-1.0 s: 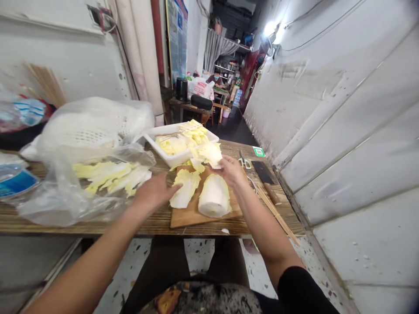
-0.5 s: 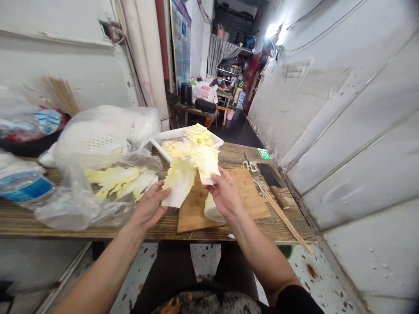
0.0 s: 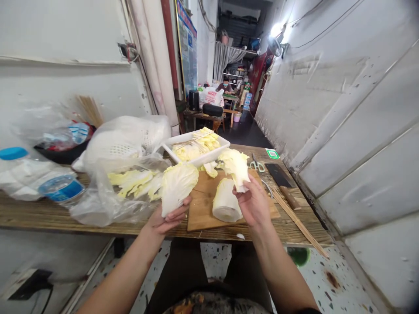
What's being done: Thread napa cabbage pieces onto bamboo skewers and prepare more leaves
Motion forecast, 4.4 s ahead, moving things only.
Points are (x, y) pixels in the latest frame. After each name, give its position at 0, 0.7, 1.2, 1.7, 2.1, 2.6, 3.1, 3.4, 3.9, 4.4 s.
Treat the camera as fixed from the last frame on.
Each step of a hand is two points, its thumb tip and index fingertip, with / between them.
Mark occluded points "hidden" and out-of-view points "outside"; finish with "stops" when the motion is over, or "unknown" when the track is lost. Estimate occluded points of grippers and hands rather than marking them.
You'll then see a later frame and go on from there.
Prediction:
napa cabbage head: (227, 201) (227, 201) (227, 201) (227, 201) (229, 200) (226, 199) (218, 197) (209, 200) (212, 202) (234, 202)
pale cabbage leaf: (177, 187) (228, 180) (251, 177) stops
broad frilly cabbage leaf: (235, 167) (295, 190) (228, 192) (177, 190) (160, 180) (140, 182) stops
right hand: (243, 180)/(244, 173) (295, 203)/(296, 195) (236, 220)/(239, 202) (234, 214)/(247, 193) (228, 222)/(244, 196) (228, 222)/(239, 197) (224, 225)/(240, 193) (221, 235)/(238, 195) (216, 235)/(236, 201) (232, 231)/(239, 198)

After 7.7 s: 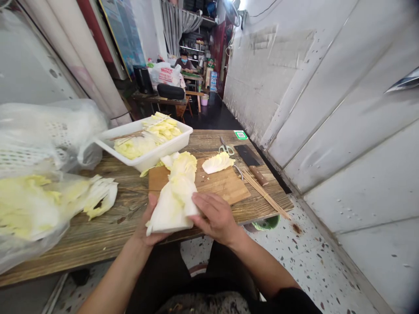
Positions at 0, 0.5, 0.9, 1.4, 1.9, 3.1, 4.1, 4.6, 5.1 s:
napa cabbage head: (174, 207) (170, 218) (168, 203) (179, 208) (187, 208) (161, 210) (181, 193) (182, 196) (183, 198)
small cabbage leaf: (189, 199) (211, 143) (210, 150) stops
curved cabbage leaf: hidden hidden hidden hidden (196, 190) (193, 162) stops
left hand: (156, 191)/(181, 193) (159, 193)/(191, 208) (163, 190)/(181, 192) (165, 191)/(190, 194) (169, 197)/(188, 192) (144, 193)/(172, 191) (165, 196)/(171, 181) (172, 193)/(174, 181) (174, 192)/(173, 181)
right hand: (190, 217)/(189, 198) (216, 150)/(214, 142) (152, 257)/(157, 209) (174, 228)/(175, 202) (198, 204)/(182, 190) (174, 235)/(166, 194) (186, 223)/(185, 181) (191, 225)/(192, 186) (195, 219)/(196, 190)

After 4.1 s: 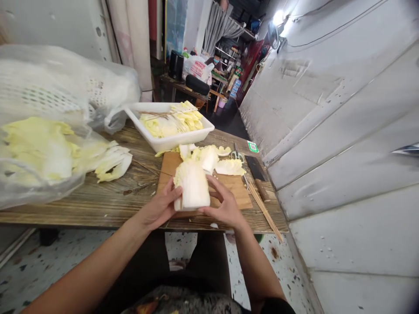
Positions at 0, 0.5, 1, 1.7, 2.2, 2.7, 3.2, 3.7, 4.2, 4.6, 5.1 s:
napa cabbage head: (192, 185) (193, 189) (192, 190) (169, 172) (176, 165) stops
long cabbage leaf: hidden hidden hidden (235, 166) (225, 193) stops
cleaver with wooden handle: (256, 171) (256, 171) (256, 171) (256, 171) (256, 171) (258, 171) (274, 166) (249, 199) (248, 195) (247, 196) (242, 196)
left hand: (185, 184)/(188, 171) (194, 184)/(193, 172) (195, 183)/(191, 172) (185, 177)/(173, 149) (213, 187)/(219, 172) (222, 201)/(229, 204) (222, 202)/(227, 202) (222, 201)/(226, 202) (223, 201)/(227, 201) (222, 201)/(227, 201) (221, 199)/(225, 200)
right hand: (197, 215)/(205, 175) (203, 220)/(208, 182) (205, 215)/(212, 187) (250, 177)/(238, 181) (247, 200)/(250, 194) (256, 187)/(258, 184) (280, 194)/(284, 185) (272, 231)/(272, 229) (272, 225)/(272, 224) (269, 223)/(270, 223) (261, 224)/(264, 221)

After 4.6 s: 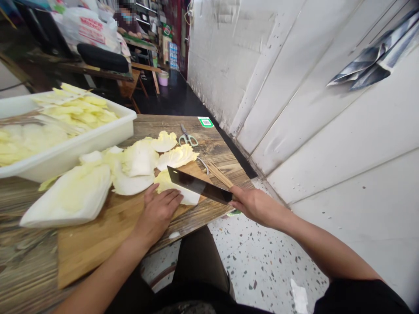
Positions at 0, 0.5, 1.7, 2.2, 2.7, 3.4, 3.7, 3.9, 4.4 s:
narrow cabbage leaf strip: hidden hidden (180, 180) (180, 180) (189, 153) (131, 218) outside hidden (51, 266)
cleaver with wooden handle: (199, 185) (196, 186) (215, 149) stops
left hand: (174, 202)/(184, 198) (172, 200)/(182, 197) (175, 202)/(182, 199) (176, 202)/(183, 199) (175, 202)/(182, 200) (164, 227)/(160, 212) (2, 257)/(31, 243) unknown
right hand: (231, 203)/(233, 201) (226, 205)/(229, 200) (224, 165)/(227, 160) (195, 181)/(198, 175) (199, 158)/(201, 155) (166, 221)/(171, 211) (97, 271)/(108, 259) (90, 295)/(102, 288) (85, 273)/(97, 269)

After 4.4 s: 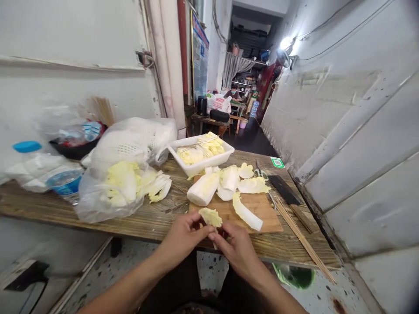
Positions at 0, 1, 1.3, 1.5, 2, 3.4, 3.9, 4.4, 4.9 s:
napa cabbage head: (204, 188) (204, 188) (204, 188) (204, 188) (204, 188) (195, 183) (201, 198) (209, 218) (197, 232)
long cabbage leaf: (246, 214) (246, 214) (246, 214) (246, 214) (246, 214) (229, 216) (236, 225) stops
right hand: (208, 233)/(209, 236) (247, 276)/(246, 288) (281, 270)/(281, 269) (299, 260)/(298, 260) (269, 256)/(266, 250) (232, 229)/(237, 210) (201, 243)/(229, 192) (226, 249)/(236, 215) (199, 279)/(222, 212)

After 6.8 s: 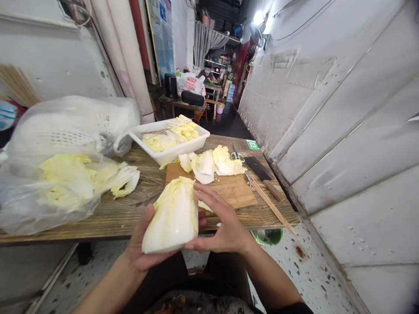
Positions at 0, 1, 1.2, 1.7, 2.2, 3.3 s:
napa cabbage head: (172, 216) (170, 230) (171, 225) (179, 217) (173, 227) (188, 210)
yellow inner cabbage leaf: hidden (185, 221) (184, 216) (191, 211) (223, 174) (215, 161)
left hand: (153, 203)/(189, 199) (156, 210)/(194, 212) (163, 205)/(194, 212) (165, 203)/(197, 205) (164, 210)/(199, 211) (177, 195)/(188, 192)
right hand: (184, 256)/(193, 191) (196, 262)/(197, 197) (194, 253)/(197, 197) (203, 244)/(202, 194) (234, 173)/(229, 163) (184, 253)/(194, 198)

